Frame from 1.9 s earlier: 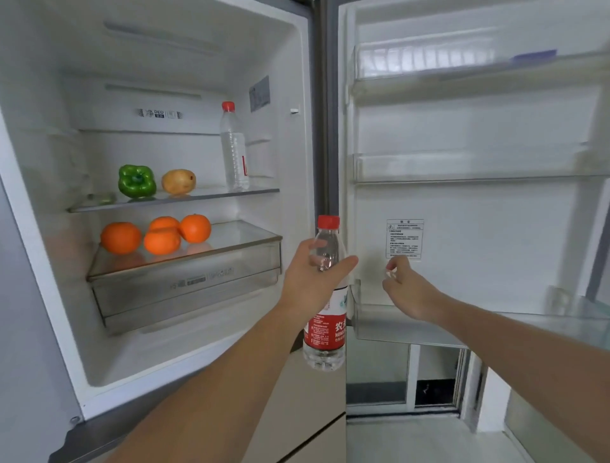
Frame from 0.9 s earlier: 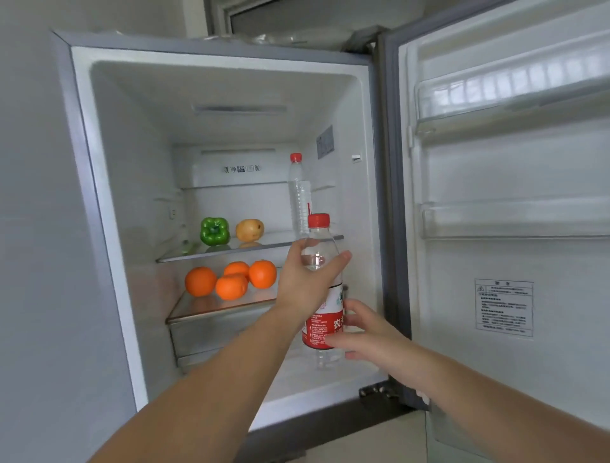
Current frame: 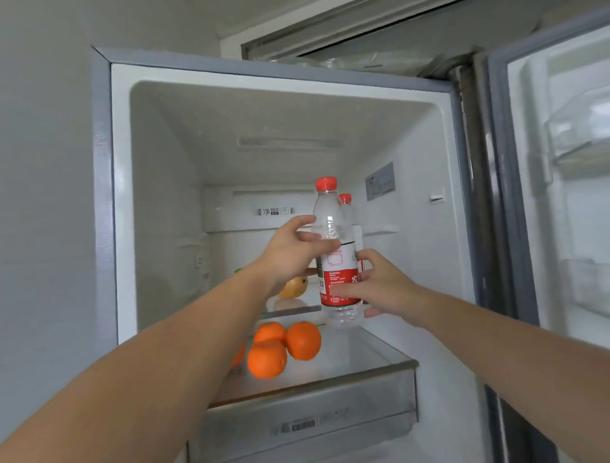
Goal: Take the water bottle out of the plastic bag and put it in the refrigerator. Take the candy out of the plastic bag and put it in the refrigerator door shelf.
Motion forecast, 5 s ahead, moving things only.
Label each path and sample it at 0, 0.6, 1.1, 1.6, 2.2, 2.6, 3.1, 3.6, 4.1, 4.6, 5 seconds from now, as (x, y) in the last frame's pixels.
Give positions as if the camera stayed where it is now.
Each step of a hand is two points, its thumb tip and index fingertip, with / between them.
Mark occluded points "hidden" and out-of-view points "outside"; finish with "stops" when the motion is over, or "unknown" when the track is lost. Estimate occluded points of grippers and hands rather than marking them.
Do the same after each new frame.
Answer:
water bottle with red cap and red label: (336, 256) (339, 246) (325, 244) (311, 247) (311, 247) (311, 247) hidden hidden hidden hidden hidden
left hand: (337, 243)/(319, 220) (342, 237)/(326, 219) (328, 252)/(316, 224) (324, 273)/(321, 249) (395, 373)/(384, 314) outside unknown
right hand: (327, 290)/(342, 258) (333, 268)/(346, 251) (322, 268)/(337, 254) (349, 280)/(360, 260) (431, 377)/(439, 330) outside unknown

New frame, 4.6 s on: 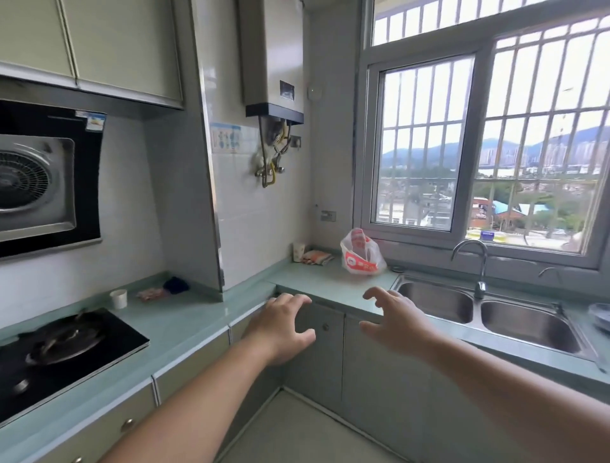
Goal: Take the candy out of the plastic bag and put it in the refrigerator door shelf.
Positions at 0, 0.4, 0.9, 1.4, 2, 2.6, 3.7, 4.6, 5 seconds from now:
left hand: (316, 327)/(312, 297) (382, 326)/(374, 297) (374, 292)/(369, 271) (341, 258)/(340, 245) (345, 245)/(345, 239) (349, 237)/(349, 232) (356, 259)/(360, 262) (369, 266)/(372, 267) (377, 263)/(379, 265)
right hand: (359, 321)/(362, 293) (421, 320)/(420, 294) (406, 287)/(407, 269) (364, 255)/(369, 243) (365, 247)/(368, 239) (365, 248)/(368, 246) (361, 267)/(361, 269) (373, 271)/(374, 271) (372, 273)/(375, 268)

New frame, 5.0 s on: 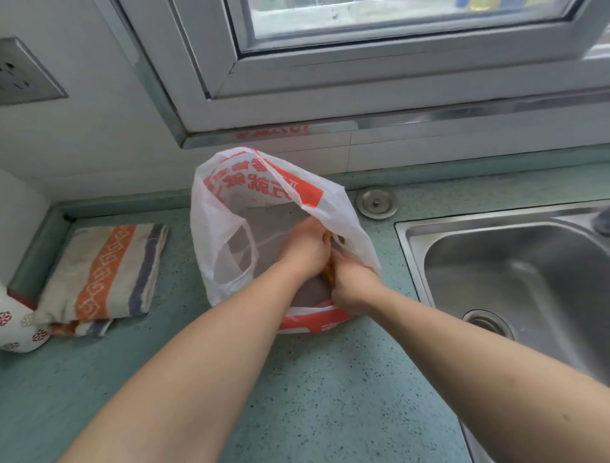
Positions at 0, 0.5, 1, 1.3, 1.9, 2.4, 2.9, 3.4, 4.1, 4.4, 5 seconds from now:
white plastic bag with red print: (281, 239) (281, 239) (281, 239) (281, 239) (281, 239) (301, 284) (274, 325) (274, 325) hidden hidden hidden
gold-wrapped candy: hidden hidden (325, 251) (318, 267) (293, 243) (291, 193) (458, 162) hidden hidden hidden hidden
gold-wrapped candy: (330, 271) (331, 274) (334, 276) (349, 265) (360, 278) (396, 227) outside hidden hidden hidden hidden
left hand: (324, 230)/(329, 230) (323, 240)/(328, 244) (325, 250)/(319, 250) (308, 271)/(315, 261) (299, 243)/(299, 247) (296, 196)/(300, 192) (490, 173)/(455, 215) unknown
right hand: (333, 286)/(322, 248) (337, 289)/(329, 256) (337, 295)/(334, 268) (351, 281)/(343, 261) (343, 250)/(332, 257) (382, 196)/(381, 232) outside unknown

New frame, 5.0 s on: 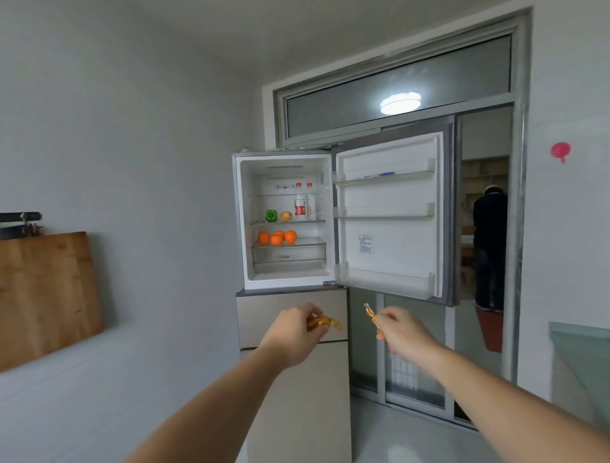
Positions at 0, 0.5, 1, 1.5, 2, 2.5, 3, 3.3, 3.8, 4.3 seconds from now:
gold-wrapped candy: (322, 323) (333, 292) (325, 267) (341, 255) (363, 260) (365, 263) (365, 272) (364, 276) stops
gold-wrapped candy: (373, 317) (367, 291) (346, 263) (358, 246) (365, 251) (364, 260) (363, 269) stops
left hand: (327, 321)/(324, 314) (338, 293)/(332, 295) (324, 268)/(324, 268) (341, 256)/(342, 256) (368, 262)/(365, 264) (366, 263)/(368, 264) (373, 271)/(372, 276) (372, 272)/(366, 276) (369, 259)/(364, 265) (377, 259)/(381, 256)
right hand: (379, 315)/(377, 331) (374, 298)/(377, 307) (359, 274)/(361, 281) (364, 255)/(362, 256) (377, 261)/(379, 264) (377, 268)/(377, 266) (376, 275)/(377, 277) (375, 273)/(375, 275) (387, 269)/(384, 271) (388, 258)/(388, 256)

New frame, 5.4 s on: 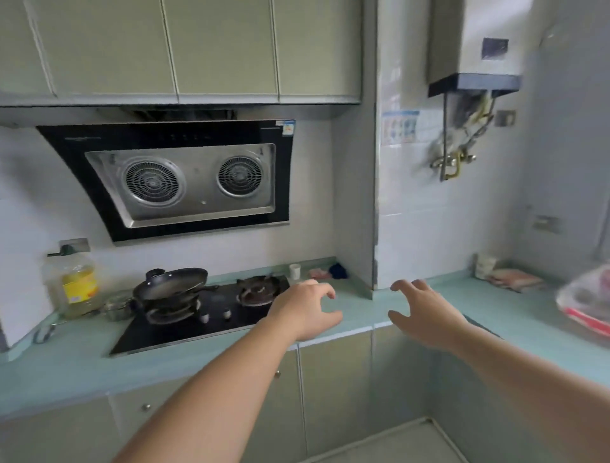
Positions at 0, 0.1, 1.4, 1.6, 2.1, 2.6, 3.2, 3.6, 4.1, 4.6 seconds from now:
white plastic bag with red print: (589, 304) (589, 304) (589, 304) (589, 304) (589, 304) outside outside stops
left hand: (341, 311)/(337, 295) (398, 313)/(391, 297) (573, 283)/(571, 280) (592, 273)/(590, 271) outside outside outside outside outside outside
right hand: (388, 309)/(389, 283) (444, 312)/(446, 289) (600, 287)/outside outside outside outside outside outside outside outside

